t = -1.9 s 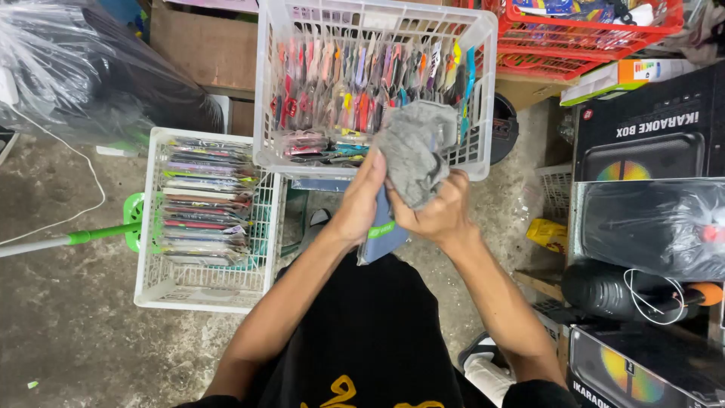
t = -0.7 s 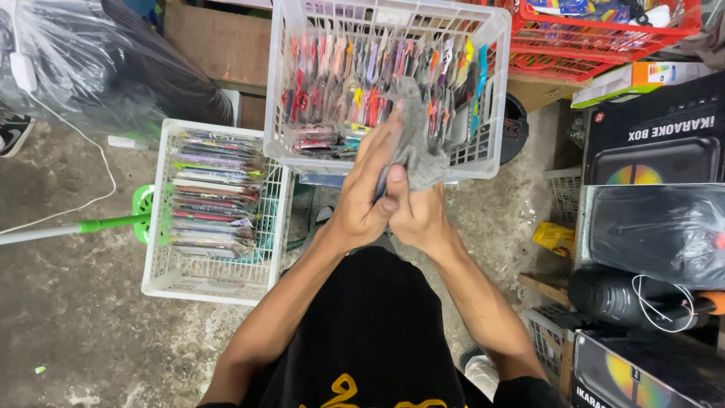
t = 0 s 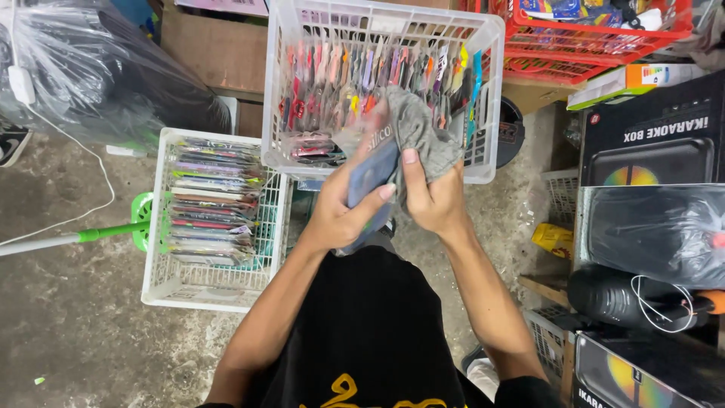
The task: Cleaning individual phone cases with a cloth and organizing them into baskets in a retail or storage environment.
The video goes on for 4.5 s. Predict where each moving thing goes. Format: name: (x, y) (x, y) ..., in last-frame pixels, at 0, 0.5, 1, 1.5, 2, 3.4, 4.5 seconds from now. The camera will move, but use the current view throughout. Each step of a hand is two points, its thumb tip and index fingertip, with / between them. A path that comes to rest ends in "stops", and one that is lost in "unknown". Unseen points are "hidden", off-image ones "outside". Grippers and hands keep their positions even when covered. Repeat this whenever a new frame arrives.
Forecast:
gray cleaning cloth: (421, 134) (424, 146) (392, 185) (385, 215) (438, 216) (462, 183) (455, 178)
packaged blue silicone phone case: (369, 187) (361, 190) (348, 177) (339, 169) (390, 147) (326, 126) hidden
left hand: (390, 189)/(379, 122) (352, 151)/(368, 138) (330, 127)/(351, 120) (318, 122)/(346, 119) (354, 138)/(346, 131) (309, 124)/(313, 118) (293, 115)/(297, 107)
right hand: (411, 149)/(404, 117) (407, 166)/(409, 152) (388, 225)/(388, 215) (376, 249)/(384, 232) (440, 182)/(435, 169) (453, 172)/(455, 169) (446, 168)/(451, 163)

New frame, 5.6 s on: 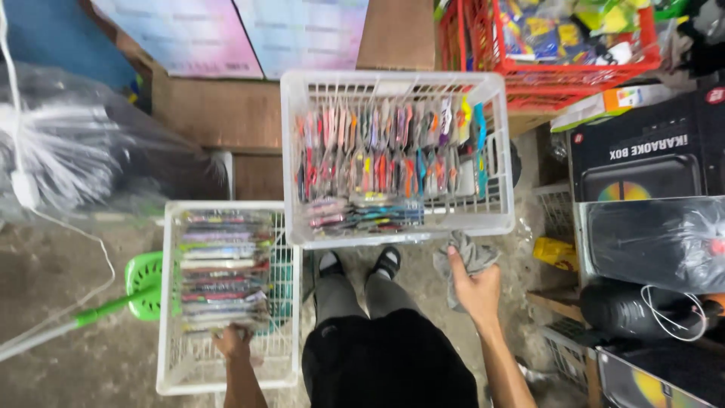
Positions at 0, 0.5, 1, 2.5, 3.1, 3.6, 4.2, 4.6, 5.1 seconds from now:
gray cleaning cloth: (464, 261) (454, 261) (438, 250) (448, 246) (467, 222) (480, 240) (422, 260) (405, 274) (408, 286)
packaged black phone case with NBA logos: hidden hidden hidden (437, 154) (398, 169) (383, 216) (393, 205) (403, 214) (423, 225)
right hand: (452, 252)/(451, 254) (446, 248)/(444, 238) (435, 237)/(426, 232) (459, 211)/(435, 218) (447, 220)/(443, 201) (471, 240)/(462, 246) (398, 289)/(413, 302) (389, 309)/(409, 313) (417, 311)/(420, 296)

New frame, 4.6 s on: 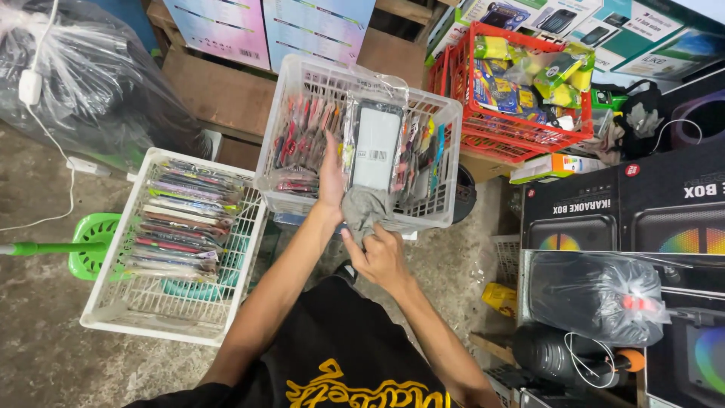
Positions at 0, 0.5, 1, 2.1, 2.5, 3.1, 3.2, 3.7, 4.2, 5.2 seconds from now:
gray cleaning cloth: (366, 211) (367, 218) (362, 207) (381, 148) (400, 127) (403, 130) (405, 129) (404, 130) (423, 131) (411, 141)
packaged black phone case with NBA logos: (374, 150) (388, 168) (393, 164) (386, 141) (381, 169) (379, 195) (379, 197) (375, 212) (378, 207) (365, 197)
left hand: (327, 131)/(383, 132) (356, 147)/(403, 157) (354, 148)/(407, 158) (348, 132)/(383, 135) (373, 153)/(393, 134) (359, 143)/(399, 128) (364, 147)/(410, 147) (386, 150)/(401, 152) (402, 156)/(396, 116) (363, 133)/(386, 162)
right hand: (348, 236)/(363, 247) (370, 242)/(375, 227) (362, 247)/(370, 231) (353, 183)/(363, 173) (377, 167)/(392, 141) (380, 168)/(383, 156) (385, 166)/(387, 159) (394, 169)/(401, 160) (404, 156)/(405, 141) (397, 174)/(405, 169)

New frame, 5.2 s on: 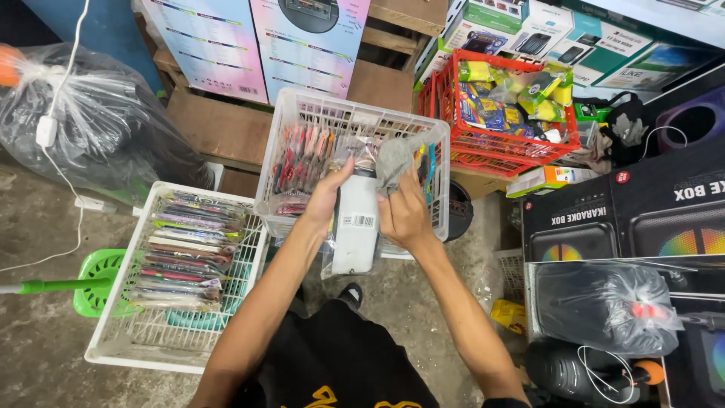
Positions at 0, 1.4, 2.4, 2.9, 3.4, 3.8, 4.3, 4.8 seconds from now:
gray cleaning cloth: (395, 162) (373, 213) (345, 276) (368, 257) (387, 224) (385, 224) (365, 229) (363, 225)
packaged black phone case with NBA logos: (356, 218) (341, 185) (355, 192) (340, 198) (361, 203) (362, 195) (359, 189) (362, 189)
left hand: (350, 158)/(374, 183) (313, 133)/(348, 134) (344, 187)/(362, 184) (328, 180)/(355, 180) (355, 189)/(382, 190) (351, 182)/(383, 180) (347, 179)/(378, 180) (330, 175)/(379, 180)
right hand: (384, 194)/(392, 189) (369, 243)/(377, 234) (364, 231)/(348, 230) (383, 249)/(376, 243) (375, 246)/(379, 231) (368, 249)/(376, 235) (344, 265)/(350, 249) (342, 256)/(352, 241)

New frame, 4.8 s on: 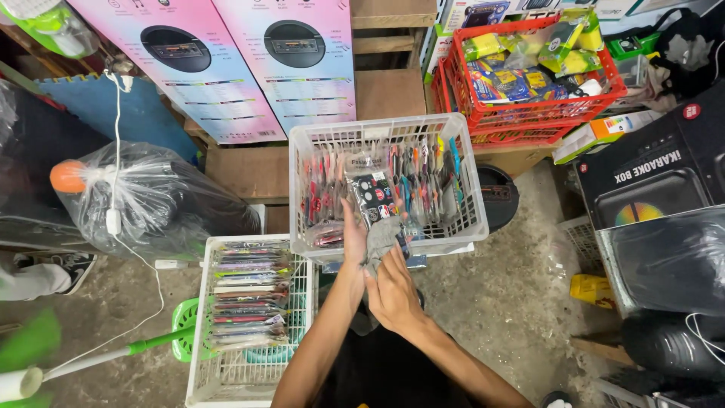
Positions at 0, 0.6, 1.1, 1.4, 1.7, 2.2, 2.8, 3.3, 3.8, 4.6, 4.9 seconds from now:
gray cleaning cloth: (383, 241) (389, 227) (397, 217) (382, 224) (386, 220) (387, 208) (382, 190) (410, 198) (445, 233) (470, 232) (459, 241)
packaged black phone case with NBA logos: (375, 206) (382, 206) (394, 208) (379, 205) (382, 202) (387, 209) (381, 231) (388, 259) (394, 269) (417, 217) (426, 227)
left hand: (341, 200)/(390, 193) (355, 209)/(399, 208) (375, 220)/(406, 217) (345, 192)/(377, 180) (353, 195)/(388, 195) (362, 200)/(396, 196) (380, 212)/(389, 193) (400, 231)/(403, 213) (384, 228)/(404, 231) (405, 217)/(405, 204) (420, 222)/(419, 210)
right hand: (368, 276)/(376, 259) (376, 255)/(377, 233) (383, 246)/(384, 235) (369, 254)/(371, 234) (373, 252)/(372, 228) (376, 241)/(373, 214) (374, 228)/(368, 206) (402, 222)/(397, 201) (452, 225)/(438, 236) (446, 232)/(451, 227) (451, 244)/(458, 245)

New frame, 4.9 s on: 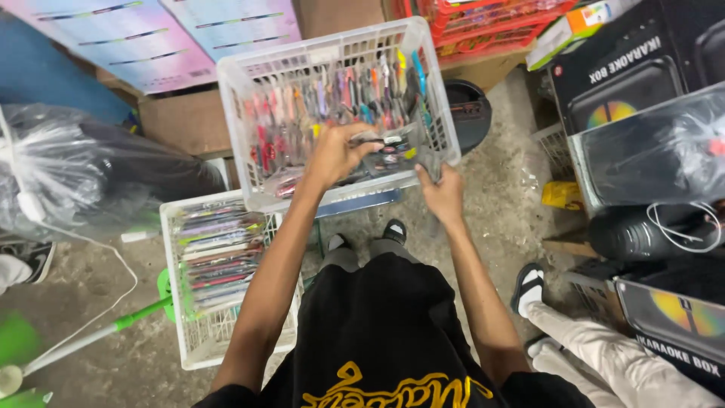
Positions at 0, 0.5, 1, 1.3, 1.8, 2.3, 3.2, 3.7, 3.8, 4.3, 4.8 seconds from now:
gray cleaning cloth: (428, 162) (419, 157) (417, 160) (418, 162) (418, 160) (445, 140) (409, 120) (423, 174) (413, 173) (446, 165) (407, 150)
packaged black phone case with NBA logos: (387, 151) (386, 162) (386, 163) (384, 165) (382, 164) hidden hidden hidden hidden hidden hidden
packaged white phone case: hidden hidden hidden hidden hidden hidden (220, 301) (222, 313) (223, 311) (229, 327) (126, 236)
left hand: (380, 146)/(378, 133) (373, 176)/(376, 173) (371, 177)/(374, 177) (369, 180)/(366, 179) (371, 167)/(372, 157) (207, 211)/(212, 203) (234, 291)/(229, 292) (238, 293)/(218, 300) (239, 294)/(223, 297) (224, 311)/(227, 307) (149, 284)/(80, 245)
right hand: (419, 166)/(427, 167) (410, 162)/(417, 168) (410, 162)/(414, 159) (410, 161)/(413, 157) (411, 160)/(413, 152) (438, 138)/(445, 141) (397, 126)/(402, 116) (419, 151)/(420, 152) (419, 160)/(418, 154) (467, 127)/(460, 143) (450, 150)/(435, 126)

